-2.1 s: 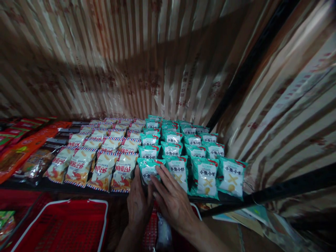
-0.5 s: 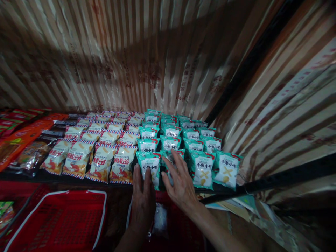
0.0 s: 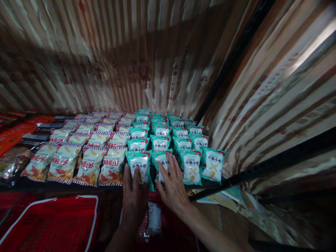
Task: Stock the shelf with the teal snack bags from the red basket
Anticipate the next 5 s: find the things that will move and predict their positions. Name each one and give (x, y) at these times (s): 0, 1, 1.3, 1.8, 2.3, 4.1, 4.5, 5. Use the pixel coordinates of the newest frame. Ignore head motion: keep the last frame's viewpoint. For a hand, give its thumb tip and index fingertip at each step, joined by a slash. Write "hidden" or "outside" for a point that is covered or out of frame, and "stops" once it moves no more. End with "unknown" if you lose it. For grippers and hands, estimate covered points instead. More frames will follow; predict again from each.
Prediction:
teal snack bag: (139, 168) (136, 160) (136, 161) (145, 164) hidden (138, 165) (129, 164) (132, 163)
teal snack bag: (162, 165) (164, 160) (163, 161) (162, 158) (164, 159) stops
left hand: (142, 183)/(138, 167) (141, 174)/(132, 160) (141, 174)/(133, 160) (147, 177)/(141, 162) unknown
right hand: (161, 177)/(157, 161) (160, 169)/(165, 154) (158, 174)/(161, 158) (159, 169)/(163, 153) (162, 173)/(164, 157) (166, 190)/(167, 164) (140, 188)/(140, 166) (141, 184)/(143, 165)

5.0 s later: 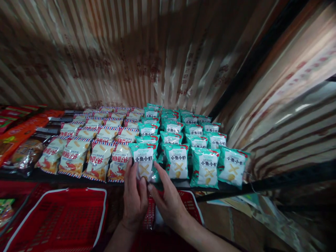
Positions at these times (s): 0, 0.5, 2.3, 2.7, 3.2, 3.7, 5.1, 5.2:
left hand: (141, 179)/(136, 163) (141, 170)/(136, 159) (147, 168)/(142, 159) (145, 166)/(137, 155) (145, 169)/(139, 157) (145, 167)/(139, 156) (144, 173)/(135, 160) (144, 173)/(134, 160)

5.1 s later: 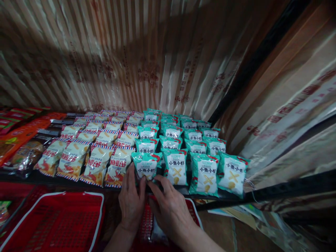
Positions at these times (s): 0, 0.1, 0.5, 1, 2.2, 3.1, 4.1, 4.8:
left hand: (141, 178)/(133, 165) (141, 178)/(132, 164) (142, 179)/(134, 165) (142, 180)/(133, 166) (140, 192)/(135, 173) (143, 188)/(137, 171) (136, 206)/(140, 191) (139, 205)/(141, 189)
right hand: (155, 196)/(147, 181) (155, 195)/(148, 182) (156, 190)/(147, 176) (147, 180)/(141, 165) (152, 194)/(144, 178) (153, 202)/(147, 184) (152, 206)/(147, 189) (154, 206)/(146, 190)

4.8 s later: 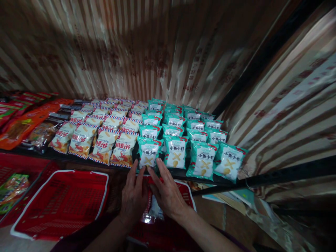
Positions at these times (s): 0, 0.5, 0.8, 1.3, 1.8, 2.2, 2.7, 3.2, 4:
left hand: (142, 181)/(144, 168) (142, 180)/(146, 167) (142, 178)/(145, 163) (140, 177)/(143, 161) (143, 180)/(143, 163) (149, 185)/(148, 168) (146, 185)/(146, 169) (146, 188)/(142, 168) (154, 192)/(145, 169)
right hand: (155, 182)/(149, 168) (156, 182)/(149, 168) (156, 181)/(150, 167) (155, 180)/(148, 166) (157, 174)/(150, 160) (148, 168)/(142, 154) (159, 186)/(152, 169) (175, 196)/(170, 175) (201, 243)/(192, 206)

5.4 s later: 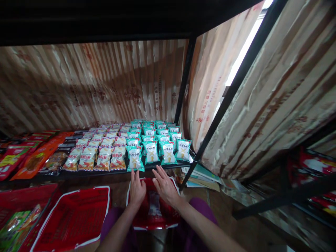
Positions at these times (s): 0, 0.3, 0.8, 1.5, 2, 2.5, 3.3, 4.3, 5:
teal snack bag: (135, 158) (135, 158) (135, 158) (135, 158) (135, 158) (134, 157) (131, 158) (127, 160) (127, 160)
left hand: (140, 181)/(138, 171) (138, 187)/(136, 177) (136, 194)/(135, 184) (132, 196)/(132, 185) (138, 169)/(134, 158) (136, 175)/(135, 165) (131, 173)/(131, 161) (127, 168)/(124, 159) (125, 165)/(121, 157)
right hand: (154, 180)/(152, 172) (157, 186)/(154, 177) (158, 192)/(155, 182) (160, 196)/(158, 186) (149, 170)/(147, 162) (139, 169)/(137, 162) (118, 143)/(119, 145) stops

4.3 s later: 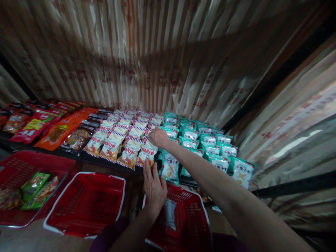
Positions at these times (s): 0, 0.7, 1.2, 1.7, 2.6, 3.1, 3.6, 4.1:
left hand: (159, 176)/(156, 163) (157, 171)/(153, 159) (158, 172)/(153, 160) (141, 169)/(137, 159) (136, 165)/(132, 156) (138, 165)/(134, 155) (134, 164)/(128, 154) (123, 159)/(115, 153)
right hand: (150, 137)/(152, 139) (151, 137)/(152, 139) (141, 139)/(140, 140) (136, 140)/(136, 141) (134, 136)/(134, 137) (133, 136)/(133, 137) (123, 136)/(123, 136) (121, 136)/(120, 137)

